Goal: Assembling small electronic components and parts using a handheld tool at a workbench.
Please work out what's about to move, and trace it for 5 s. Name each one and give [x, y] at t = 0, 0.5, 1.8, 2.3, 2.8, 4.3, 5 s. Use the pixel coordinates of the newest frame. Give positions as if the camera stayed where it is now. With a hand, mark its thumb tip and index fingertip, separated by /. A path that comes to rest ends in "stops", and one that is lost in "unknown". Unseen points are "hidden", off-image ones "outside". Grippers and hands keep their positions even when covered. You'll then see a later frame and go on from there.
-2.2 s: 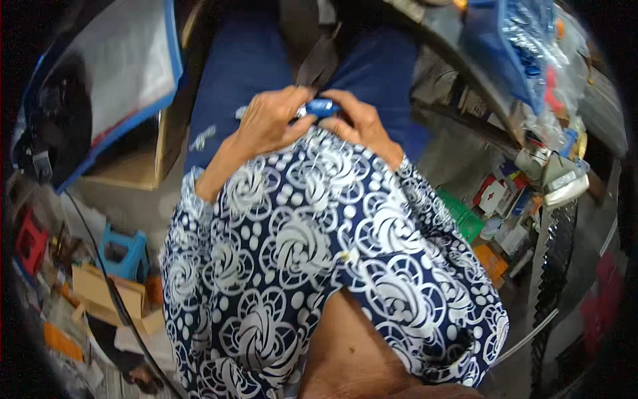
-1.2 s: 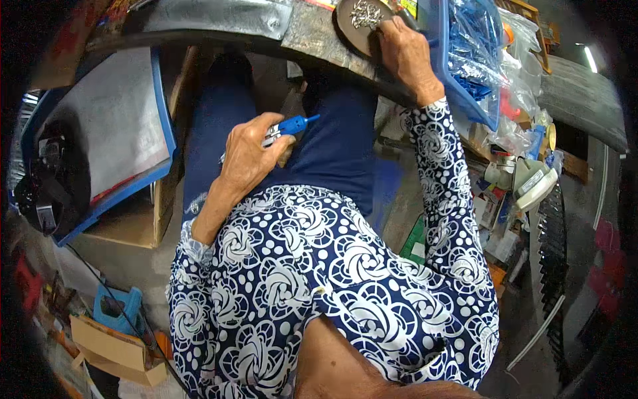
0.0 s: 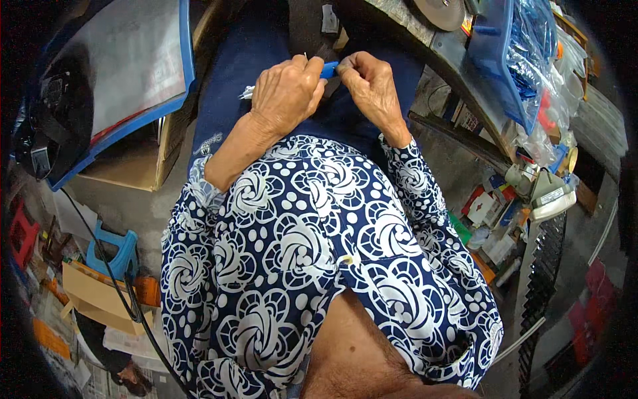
drawing compass with blue head and silver legs: [317, 73] [328, 62] [338, 66] [343, 53] [332, 51] [315, 67] [293, 65]
left hand: [319, 83]/[318, 65] [328, 73]/[322, 61] [338, 77]/[333, 64] [343, 63]/[343, 43] [334, 60]/[331, 43] [316, 77]/[310, 60] [303, 72]/[294, 58]
right hand: [344, 69]/[344, 72] [349, 57]/[357, 53] [357, 59]/[343, 67] [473, 4]/[476, 1] [457, 2]/[460, 3] [338, 64]/[342, 67] [329, 47]/[315, 49]

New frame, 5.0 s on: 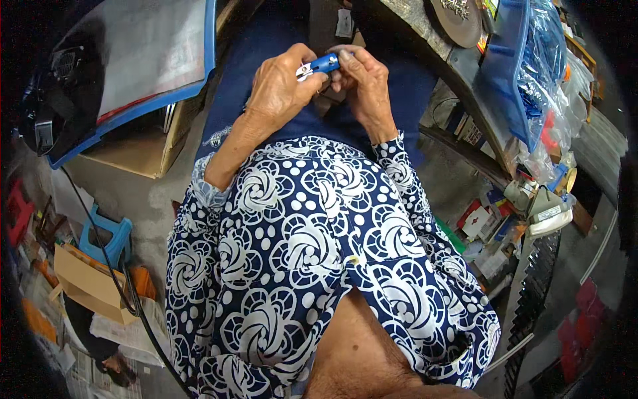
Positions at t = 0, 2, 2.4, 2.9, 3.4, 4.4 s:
drawing compass with blue head and silver legs: [311, 68] [316, 78] [341, 57] [322, 26] outside outside
left hand: [320, 75]/[312, 60] [324, 67]/[318, 71] [343, 50]/[337, 56] [326, 29]/[322, 24] outside outside
right hand: [347, 53]/[332, 54] [336, 55]/[325, 61] [362, 39]/[353, 49] [474, 2]/outside outside outside

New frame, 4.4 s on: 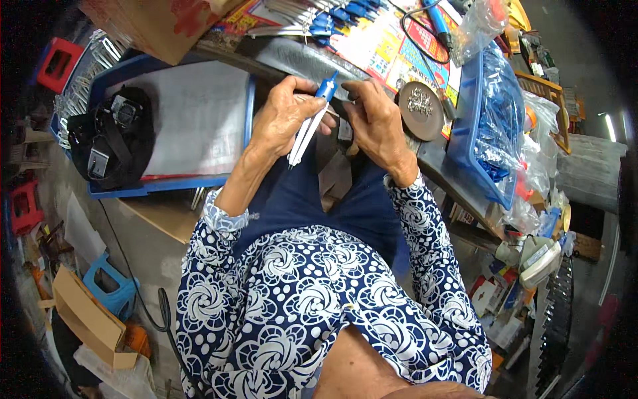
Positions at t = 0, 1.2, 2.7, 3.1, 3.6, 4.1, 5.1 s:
drawing compass with blue head and silver legs: [318, 105] [315, 84] [332, 63] [337, 62] [317, 76] [319, 107] [320, 128]
blue corded electric screwdriver: [437, 20] [437, 20] outside outside outside outside [387, 79]
left hand: [326, 100]/[320, 90] [309, 86]/[311, 58] [338, 62]/[335, 62] [336, 63]/[335, 65] [319, 77]/[320, 78] [322, 110]/[322, 109] [333, 126]/[331, 124]
right hand: [351, 107]/[348, 89] [339, 94]/[331, 74] outside outside outside outside [417, 34]/[422, 20]

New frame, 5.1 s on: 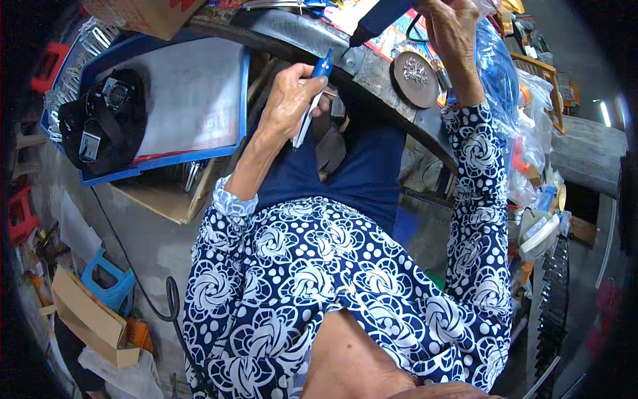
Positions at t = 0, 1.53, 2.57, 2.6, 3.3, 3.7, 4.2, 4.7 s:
drawing compass with blue head and silver legs: [316, 84] [338, 63] [342, 67] [342, 67] [345, 68] [341, 68] stops
blue corded electric screwdriver: [391, 10] [408, 18] [402, 25] [402, 26] [406, 25] [397, 23] stops
left hand: [330, 80]/[328, 81] [343, 64]/[340, 74] [349, 66]/[345, 76] [349, 65]/[344, 75] [350, 66]/[348, 77] [346, 71]/[346, 78] [349, 68]/[346, 79] [350, 69]/[346, 78]

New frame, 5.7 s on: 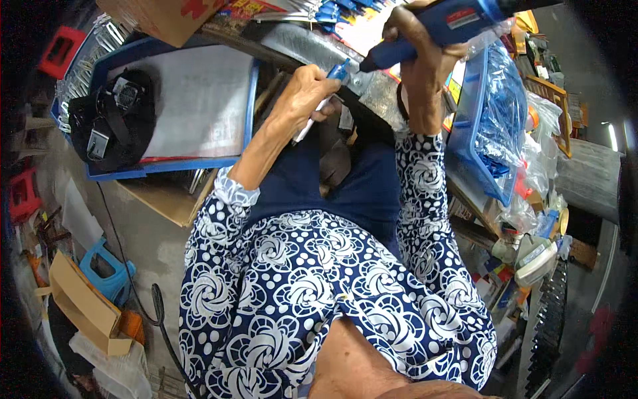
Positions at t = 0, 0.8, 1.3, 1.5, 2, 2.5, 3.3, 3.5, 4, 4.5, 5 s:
drawing compass with blue head and silver legs: [330, 84] outside [334, 41] [331, 37] [366, 40] [366, 40] [366, 40] [366, 40] hidden hidden hidden
drawing compass with blue head and silver legs: [304, 17] [304, 17] [304, 17] [304, 17] [304, 17] [297, 18] [340, 77] [345, 85] [355, 83] stops
blue corded electric screwdriver: [444, 25] [442, 35] [427, 67] [417, 55] [439, 50] [437, 38] [454, 46] [452, 47] [444, 52] [438, 54] [432, 56]
left hand: [340, 82]/[337, 89] [323, 1]/[311, 4] [392, 33]/[375, 30] [382, 35]/[373, 33] [333, 9]/outside [301, 10]/outside [353, 81]/[344, 72] [355, 84]/[344, 72] [356, 85]/[346, 76] stops
right hand: [403, 9]/[414, 4] [389, 35]/[397, 15] [389, 53]/[396, 30] [374, 45]/[380, 24] [387, 38]/[398, 20] [381, 29]/[386, 21] [427, 25]/[432, 20] stops

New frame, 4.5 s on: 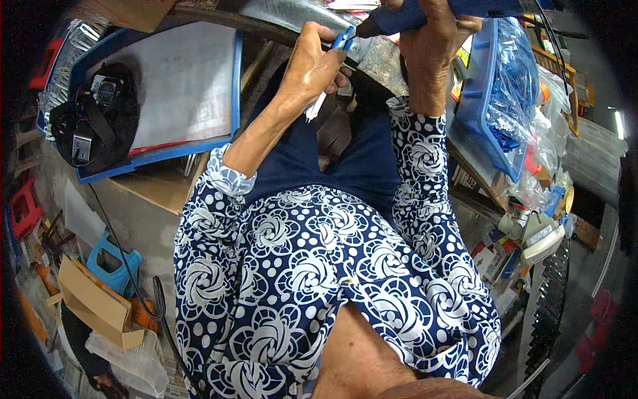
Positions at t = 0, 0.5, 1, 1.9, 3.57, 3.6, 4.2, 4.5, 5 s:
drawing compass with blue head and silver legs: [336, 52] [337, 53] [337, 55] [339, 54] [342, 58] [343, 58] [333, 59] [349, 10] outside
blue corded electric screwdriver: [439, 12] [432, 15] [433, 14] [431, 10] [425, 15] [426, 16] [454, 9] [507, 29] [503, 26]
left hand: [347, 49]/[333, 42] [347, 54]/[337, 42] [349, 54]/[337, 46] [349, 54]/[340, 45] [351, 57]/[341, 48] [352, 57]/[341, 48] [343, 55]/[331, 46] [355, 7]/[342, 6] outside

